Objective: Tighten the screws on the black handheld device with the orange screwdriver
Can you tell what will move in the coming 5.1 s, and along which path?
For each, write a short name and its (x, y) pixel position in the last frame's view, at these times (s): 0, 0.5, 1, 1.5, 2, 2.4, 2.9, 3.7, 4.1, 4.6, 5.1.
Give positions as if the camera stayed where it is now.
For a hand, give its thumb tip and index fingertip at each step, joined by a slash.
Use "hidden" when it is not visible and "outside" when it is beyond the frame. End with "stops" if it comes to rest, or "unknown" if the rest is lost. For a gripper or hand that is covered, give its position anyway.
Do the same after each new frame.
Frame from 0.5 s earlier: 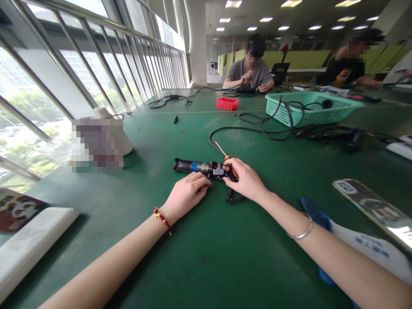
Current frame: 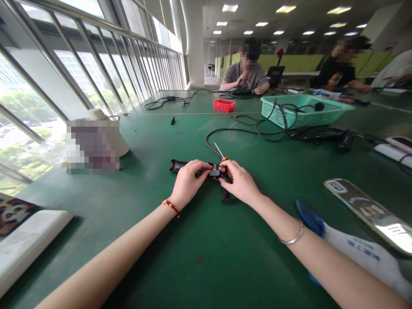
orange and black screwdriver: (225, 163) (225, 166) (225, 167) (224, 167) (224, 167) (229, 165) (241, 159) (252, 166) (247, 171) (246, 172) (243, 176)
left hand: (210, 170)/(212, 171) (209, 171)/(212, 171) (201, 179)/(208, 171) (202, 187)/(202, 189) (214, 176)/(217, 175) (216, 176)/(217, 177) (215, 177)/(217, 178) (207, 178)/(208, 163) stops
right hand: (223, 179)/(221, 169) (218, 180)/(219, 171) (221, 180)/(219, 170) (222, 180)/(219, 170) (223, 180)/(219, 171) (222, 182)/(221, 166) (237, 172)/(235, 152) (247, 161)/(252, 167) (241, 168)/(246, 172) (241, 170)/(246, 174) (237, 174)/(243, 178)

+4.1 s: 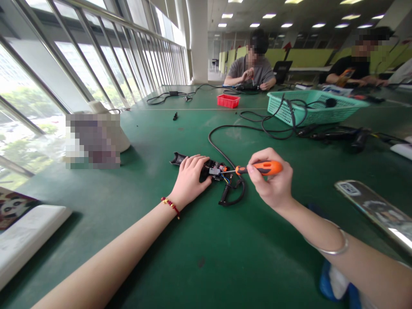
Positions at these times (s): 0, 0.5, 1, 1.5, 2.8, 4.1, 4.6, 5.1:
orange and black screwdriver: (254, 169) (253, 171) (250, 175) (246, 163) (244, 158) (251, 166) (249, 166) (246, 170)
right hand: (247, 166)/(252, 171) (247, 168)/(252, 173) (243, 173)/(249, 178) (238, 170)/(243, 166) (242, 156)/(242, 149) (260, 171)/(247, 168) (256, 169)/(243, 168) (248, 176)/(240, 175)

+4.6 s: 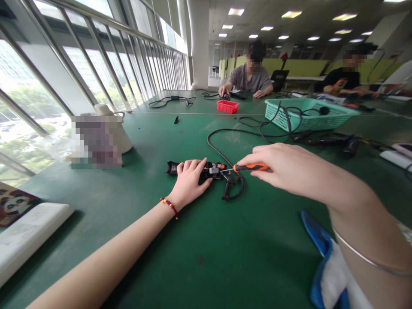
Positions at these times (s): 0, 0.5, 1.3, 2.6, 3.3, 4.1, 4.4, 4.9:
orange and black screwdriver: (247, 167) (244, 171) (246, 167) (240, 161) (241, 161) (243, 160) (238, 167) (246, 173)
left hand: (211, 178)/(208, 160) (210, 170)/(208, 163) (210, 171)/(208, 163) (208, 174)/(208, 164) stops
right hand: (253, 170)/(241, 170) (246, 177)/(238, 176) (243, 169)/(242, 168) (243, 166)/(235, 151) (247, 165)/(235, 145) (243, 161)/(243, 165) (240, 173)/(233, 171) (241, 169)/(244, 171)

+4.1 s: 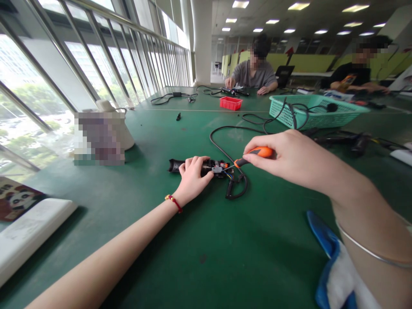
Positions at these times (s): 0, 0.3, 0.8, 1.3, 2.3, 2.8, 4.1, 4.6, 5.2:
orange and black screwdriver: (248, 158) (243, 165) (251, 171) (254, 179) (253, 187) (248, 184) (247, 175) (245, 175) (242, 175)
right hand: (248, 158)/(248, 163) (245, 172)/(237, 169) (245, 167)/(249, 170) (250, 179)/(254, 178) (252, 186)/(255, 190) (249, 186)/(249, 187) (255, 183)/(252, 169) (257, 185)/(258, 169) (251, 185)/(250, 169)

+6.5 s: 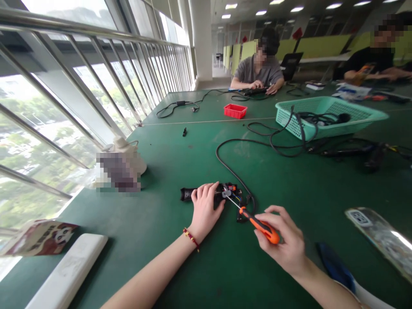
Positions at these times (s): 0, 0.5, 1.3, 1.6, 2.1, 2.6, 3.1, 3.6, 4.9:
orange and black screwdriver: (253, 220) (254, 219) (254, 229) (255, 228) (240, 237) (236, 247) (235, 245) (255, 219) (263, 191)
black corded handheld device: (209, 193) (210, 193) (210, 194) (211, 194) (207, 198) (156, 193) (139, 194) (178, 195) (236, 189)
left hand: (221, 199)/(219, 184) (219, 200)/(219, 184) (220, 203)/(220, 186) (213, 198)/(213, 183) (208, 203)/(206, 193) (163, 198)/(152, 193) (148, 192)/(139, 188) (181, 199)/(179, 189) (199, 212)/(205, 212)
right hand: (258, 228)/(257, 220) (257, 227)/(258, 218) (257, 234)/(255, 226) (258, 234)/(257, 230) (241, 257)/(236, 249) (240, 262)/(234, 258) (241, 263)/(234, 258) (253, 229)/(249, 225) (256, 204)/(257, 193)

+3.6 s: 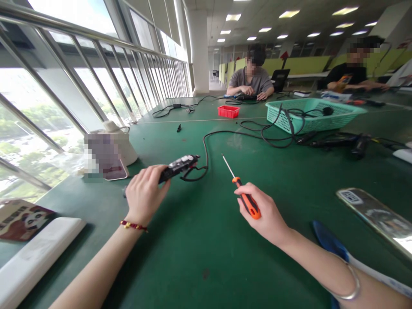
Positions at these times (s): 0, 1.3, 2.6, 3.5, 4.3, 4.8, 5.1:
orange and black screwdriver: (243, 191) (253, 171) (236, 174) (236, 174) (233, 178) stops
black corded handheld device: (165, 174) (226, 171) (209, 181) (209, 182) (207, 176) stops
left hand: (168, 177)/(166, 169) (187, 194)/(193, 196) (219, 182)/(223, 178) (223, 187)/(224, 183) (201, 189)/(206, 184) (211, 195)/(212, 195) (218, 185)/(220, 184)
right hand: (241, 203)/(236, 197) (246, 185)/(247, 174) (236, 190)/(233, 179) (236, 190)/(232, 178) (232, 196)/(228, 182) stops

